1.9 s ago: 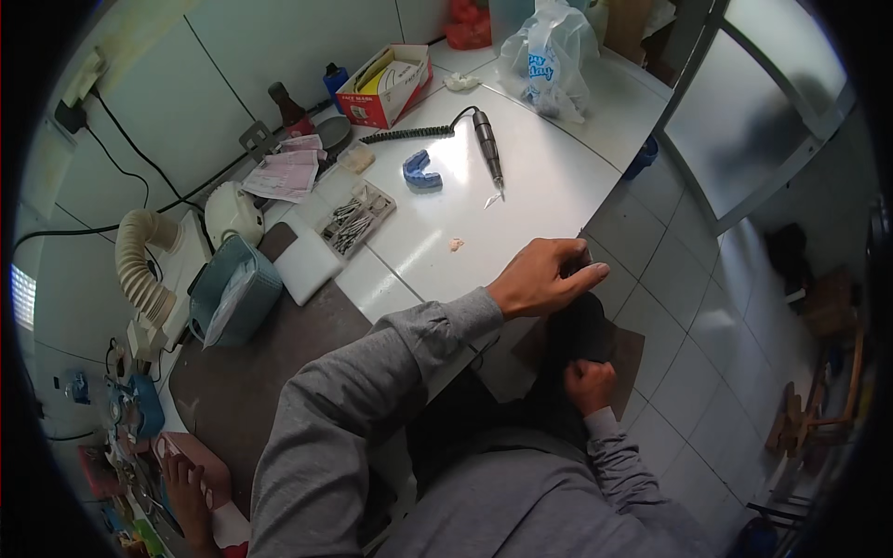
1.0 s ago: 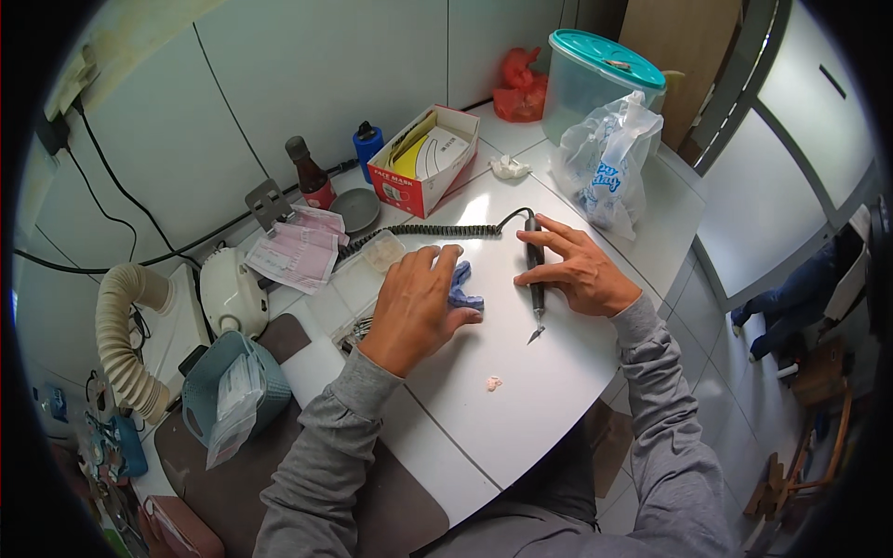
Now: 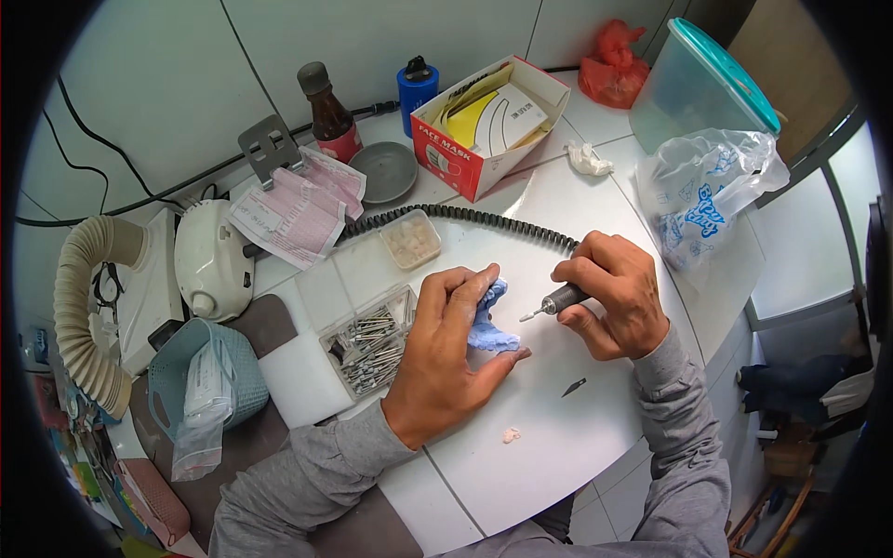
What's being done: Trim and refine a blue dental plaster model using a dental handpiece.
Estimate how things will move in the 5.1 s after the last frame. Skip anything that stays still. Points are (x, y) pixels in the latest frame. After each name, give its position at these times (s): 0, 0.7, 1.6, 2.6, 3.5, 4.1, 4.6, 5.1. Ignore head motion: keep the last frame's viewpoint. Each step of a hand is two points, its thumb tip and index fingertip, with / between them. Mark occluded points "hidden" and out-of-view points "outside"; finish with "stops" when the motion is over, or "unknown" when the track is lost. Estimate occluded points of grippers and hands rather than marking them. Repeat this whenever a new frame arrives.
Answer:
blue dental plaster model: (487, 324) (509, 343) stops
dental handpiece with coiled cord: (569, 294) (571, 318) (572, 319) stops
left hand: (520, 358)/(494, 268) (546, 389)/(523, 290) (530, 388)/(516, 296) (534, 393)/(521, 295) (530, 388)/(512, 297) (533, 385)/(510, 296) stops
right hand: (547, 319)/(565, 281) (549, 351)/(593, 315) (551, 346)/(602, 319) (556, 347)/(610, 323) stops

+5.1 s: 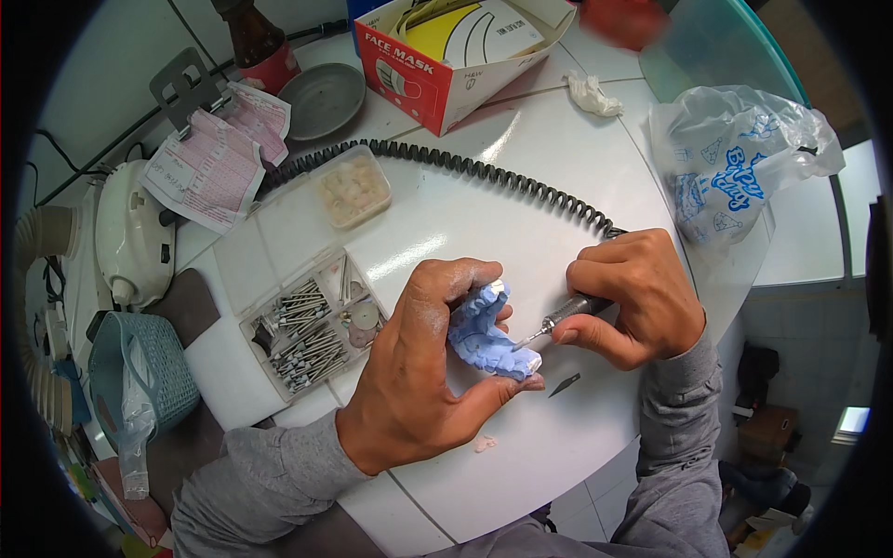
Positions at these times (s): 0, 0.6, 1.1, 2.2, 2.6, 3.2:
left hand: (521, 383)/(490, 268) (527, 389)/(500, 263) (536, 394)/(515, 265) (544, 393)/(517, 266) (543, 393)/(512, 264) (541, 394)/(507, 270)
right hand: (545, 334)/(613, 307) (541, 335)/(610, 307) (538, 335)/(602, 306) (531, 325)/(592, 299) stops

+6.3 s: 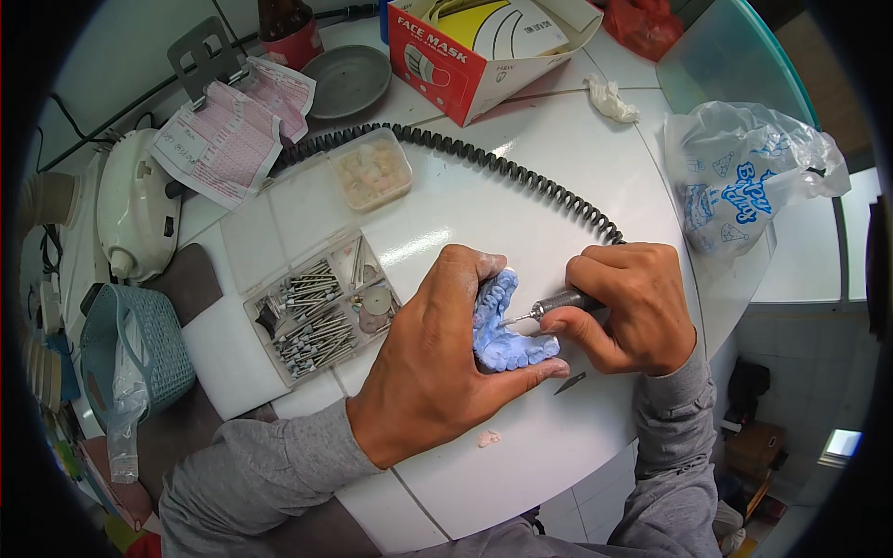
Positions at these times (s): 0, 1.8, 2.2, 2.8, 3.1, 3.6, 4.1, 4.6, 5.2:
blue dental plaster model: (498, 333) (499, 338) (501, 338) (502, 338) (501, 339) (501, 340) (501, 340) (498, 337) (501, 305)
dental handpiece with coiled cord: (571, 301) (571, 304) (571, 304) (573, 303) (572, 304) (572, 306) (571, 301) (572, 302) (592, 267)
left hand: (558, 380)/(491, 263) (557, 387)/(504, 266) (557, 387)/(504, 267) (557, 387)/(505, 267) (557, 387)/(505, 267) (556, 387)/(506, 267) (557, 386)/(505, 267) (557, 386)/(501, 265) (551, 361)/(520, 233)
right hand: (537, 321)/(599, 305) (538, 326)/(601, 307) (538, 326)/(601, 307) (540, 325)/(601, 305) (539, 327)/(602, 307) (540, 328)/(603, 308) (538, 321)/(597, 304) (540, 322)/(599, 304) (553, 283)/(599, 275)

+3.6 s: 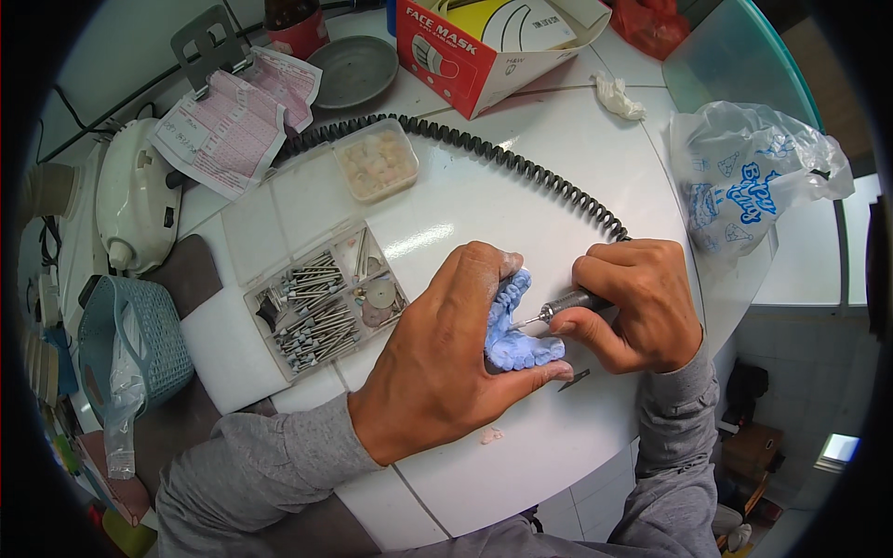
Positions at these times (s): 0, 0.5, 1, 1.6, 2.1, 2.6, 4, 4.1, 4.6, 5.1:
blue dental plaster model: (507, 335) (506, 334) (504, 332) (507, 299) (514, 283) (513, 302) (510, 301) (510, 300) (506, 296) (511, 303)
dental handpiece with coiled cord: (578, 301) (576, 297) (577, 298) (598, 263) (603, 284) (587, 293) (580, 295) stops
left hand: (561, 384)/(513, 261) (562, 382)/(512, 261) (562, 382)/(508, 259) (556, 357)/(527, 227) (536, 328)/(551, 217) (542, 343)/(551, 239) (543, 337)/(529, 253) (542, 336)/(528, 253) (542, 330)/(520, 247) (539, 334)/(530, 253)
right hand: (545, 324)/(608, 304) (543, 316)/(602, 300) (545, 317)/(604, 301) (559, 278)/(604, 272) (618, 255)/(613, 275) (604, 259)/(601, 285) (596, 253)/(600, 292) stops

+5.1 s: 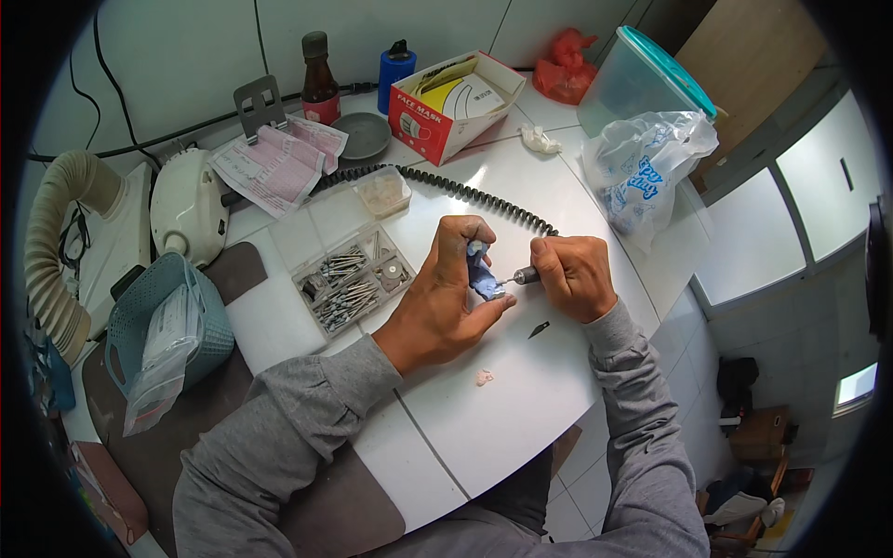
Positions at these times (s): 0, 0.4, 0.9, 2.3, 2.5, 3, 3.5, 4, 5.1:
left hand: (505, 301)/(486, 234) (504, 302)/(489, 234) (504, 302)/(490, 234) (509, 302)/(488, 236) (510, 304)/(489, 235) (510, 305)/(489, 236) (511, 302)/(487, 233) (509, 304)/(489, 234) (518, 308)/(516, 221)

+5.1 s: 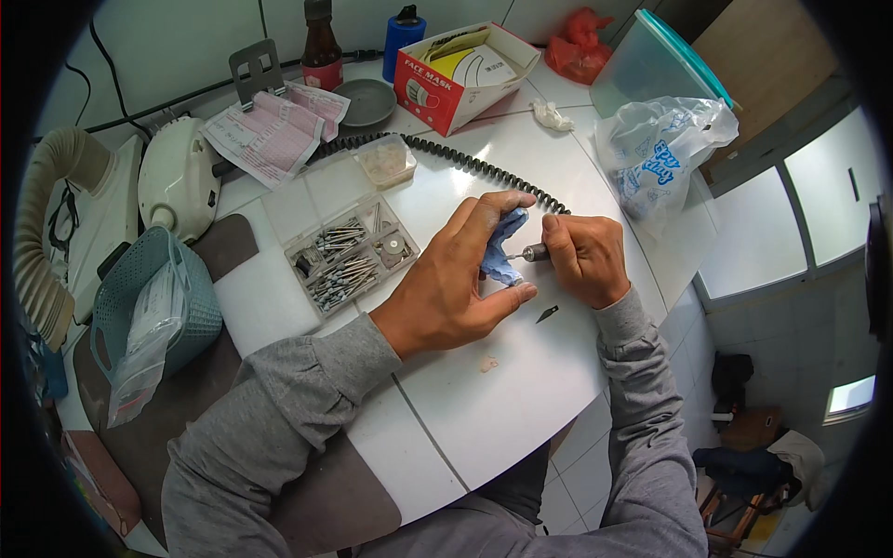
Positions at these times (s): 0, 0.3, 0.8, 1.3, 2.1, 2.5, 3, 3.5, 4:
blue dental plaster model: (500, 251) (502, 253) (498, 255) (486, 250) (490, 265) stops
dental handpiece with coiled cord: (539, 251) (539, 254) (541, 255) (548, 230) (533, 257) (533, 260) (537, 265) (533, 261) (532, 257)
left hand: (527, 291)/(528, 198) (525, 293)/(531, 199) (525, 293)/(530, 201) (520, 291)/(508, 196) (522, 308)/(512, 211) (523, 308)/(513, 210) (523, 309)/(514, 210) (525, 300)/(517, 208) (531, 309)/(516, 214)
right hand: (544, 216)/(559, 253) (545, 217)/(559, 254) (545, 219)/(558, 254) (548, 190)/(561, 226) (531, 218)/(548, 245) (531, 222)/(545, 244) (533, 227)/(544, 249) (531, 225)/(546, 245) (533, 221)/(547, 240)

